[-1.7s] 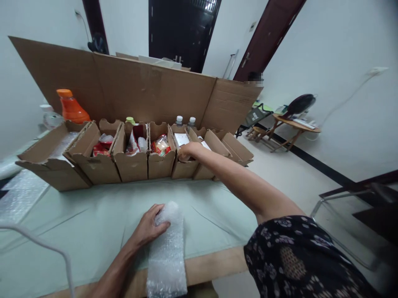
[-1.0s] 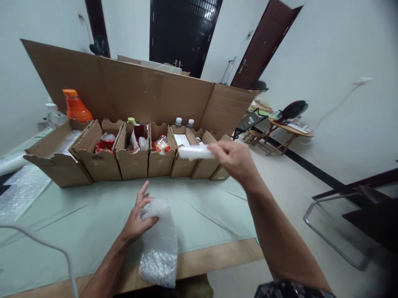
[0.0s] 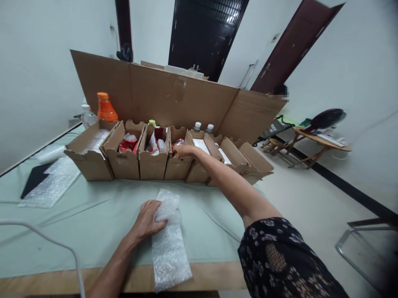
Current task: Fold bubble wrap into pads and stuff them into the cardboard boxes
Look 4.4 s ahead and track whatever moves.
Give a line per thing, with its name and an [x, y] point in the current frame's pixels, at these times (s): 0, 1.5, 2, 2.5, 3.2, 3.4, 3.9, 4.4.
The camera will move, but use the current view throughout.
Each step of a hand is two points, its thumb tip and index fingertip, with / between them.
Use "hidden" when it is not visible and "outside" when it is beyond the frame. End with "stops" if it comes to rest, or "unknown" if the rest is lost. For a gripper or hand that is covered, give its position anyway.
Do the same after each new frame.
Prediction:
bundle of bubble wrap pieces: [169, 239] [156, 235] [147, 237] [151, 230] [139, 248] [134, 232] [139, 229] [141, 226]
small bubble wrap pad: [161, 146] [161, 126] hidden hidden hidden hidden hidden hidden
small bubble wrap pad: [130, 137] [130, 137] [130, 137] [130, 135] [99, 186] hidden hidden hidden
flat bubble wrap piece: [98, 140] [98, 140] [98, 140] [98, 140] [98, 140] [98, 140] [94, 141] outside
left hand: [163, 220]/[164, 206] [141, 217]/[143, 202] [126, 222]/[124, 197] [126, 228]/[132, 202] [106, 251]/[108, 222] [101, 236]/[103, 214] [104, 232]/[103, 210] [102, 237]/[102, 211]

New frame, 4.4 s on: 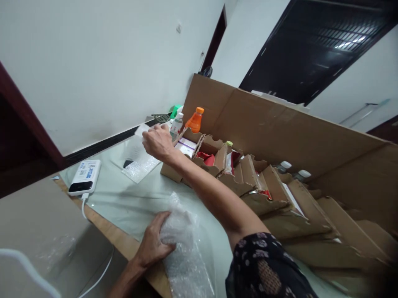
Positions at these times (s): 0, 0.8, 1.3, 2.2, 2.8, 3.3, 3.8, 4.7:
bundle of bubble wrap pieces: [185, 247] [136, 175] [136, 160] [142, 157] [138, 163] stops
cardboard box with red snack packets: [370, 252] [370, 252] [370, 252] [370, 252] [370, 252] [370, 252] outside outside
left hand: [168, 242]/[173, 216] [140, 169]/[135, 153] [149, 149]/[143, 131] [154, 160]/[150, 148] [168, 199]/[165, 179] [206, 286]/[210, 262] [204, 286]/[209, 273] outside/[255, 292]
right hand: [145, 142]/[146, 142] [188, 213]/[182, 213] [191, 213]/[185, 213] [190, 213]/[185, 213] [191, 215]/[185, 212] outside outside outside

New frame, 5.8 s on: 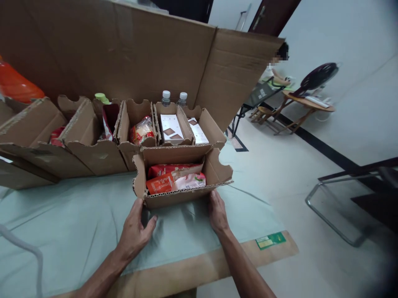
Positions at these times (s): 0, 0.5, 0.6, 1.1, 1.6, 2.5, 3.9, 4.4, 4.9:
large bubble wrap sheet: hidden hidden hidden hidden hidden hidden [51, 259] [65, 222] [65, 222]
cardboard box with red snack packets: [179, 176] [182, 176] [183, 174] [186, 174] [195, 174] [193, 168] [193, 168] [193, 175] [208, 177]
left hand: [154, 214]/[149, 200] [153, 215]/[150, 198] [152, 215]/[149, 198] [153, 219]/[148, 190] [159, 218]/[157, 187] [56, 257]/[61, 236] [33, 264]/[29, 265] [103, 242]/[89, 216] [183, 217]/[173, 184]
right hand: [211, 191]/[204, 182] [210, 189]/[206, 181] [210, 188]/[204, 180] [212, 190]/[206, 186] [220, 191]/[215, 188] outside [195, 221]/[192, 215] [217, 194]/[224, 179] [225, 194]/[226, 185]

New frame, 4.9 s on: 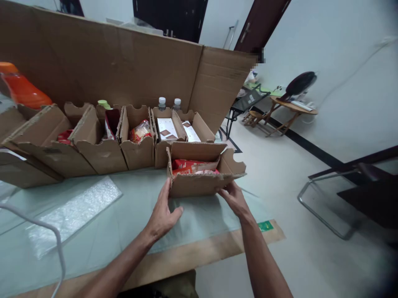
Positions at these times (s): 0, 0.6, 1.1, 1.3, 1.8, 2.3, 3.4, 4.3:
large bubble wrap sheet: [75, 215] [75, 215] [80, 216] [89, 247] [110, 225] [108, 229] [110, 223] [104, 220]
left hand: [179, 207]/[169, 179] [62, 242]/[66, 227] [41, 244]/[50, 232] [43, 252]/[50, 226] [79, 214]/[68, 201] [178, 209]/[172, 179] [102, 229]/[107, 211] [67, 257]/[76, 248]
right hand: [216, 185]/[217, 179] [146, 213]/[135, 210] [111, 199]/[105, 202] [121, 203]/[118, 207] [163, 204]/[157, 200] [219, 181]/[221, 172] [120, 215]/[118, 200] [144, 218]/[140, 224]

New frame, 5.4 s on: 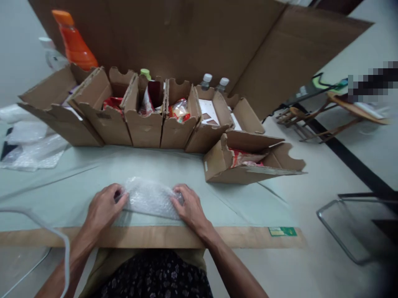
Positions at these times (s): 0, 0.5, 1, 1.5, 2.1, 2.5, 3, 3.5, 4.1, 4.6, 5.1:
large bubble wrap sheet: [150, 199] [164, 192] [159, 192] [158, 192] [154, 190] [154, 189] [156, 186] [154, 215] [298, 151] [265, 162] [238, 162]
left hand: [126, 192]/[122, 195] [143, 177]/[141, 165] [145, 168]/[144, 156] [153, 230]/[160, 207] [149, 207]/[148, 191] [146, 201]/[147, 190] [137, 207]/[135, 194] [151, 217]/[154, 205] [157, 214]/[157, 205] unknown
right hand: [173, 197]/[171, 192] [185, 200]/[187, 183] [171, 216]/[173, 190] [171, 208]/[166, 201] [167, 203]/[170, 183] [171, 200]/[172, 185] [162, 199]/[153, 193] [160, 214]/[161, 193] [319, 155]/[305, 147] [276, 162]/[269, 162] [241, 167]/[235, 160]

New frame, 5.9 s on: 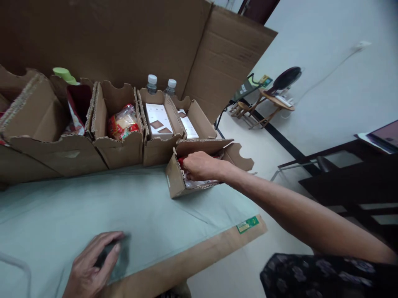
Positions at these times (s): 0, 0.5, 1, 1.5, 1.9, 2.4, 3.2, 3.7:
cardboard box with red snack packets: [202, 170] [202, 170] [198, 192] [175, 214] [126, 206] [147, 210] [223, 213] [227, 152]
left hand: [118, 246]/[122, 237] [158, 234]/[157, 204] [165, 249]/[152, 206] [136, 285]/[114, 235] [108, 286]/[78, 251] [121, 297]/[100, 262] [187, 266]/[183, 221] [160, 241]/[170, 226]
right hand: [187, 176]/[183, 172] [275, 178]/[278, 169] [218, 216]/[220, 204] [216, 227]/[208, 210] [178, 202]/[171, 183] [193, 208]/[183, 194] [200, 251]/[202, 236] [224, 177]/[223, 167]

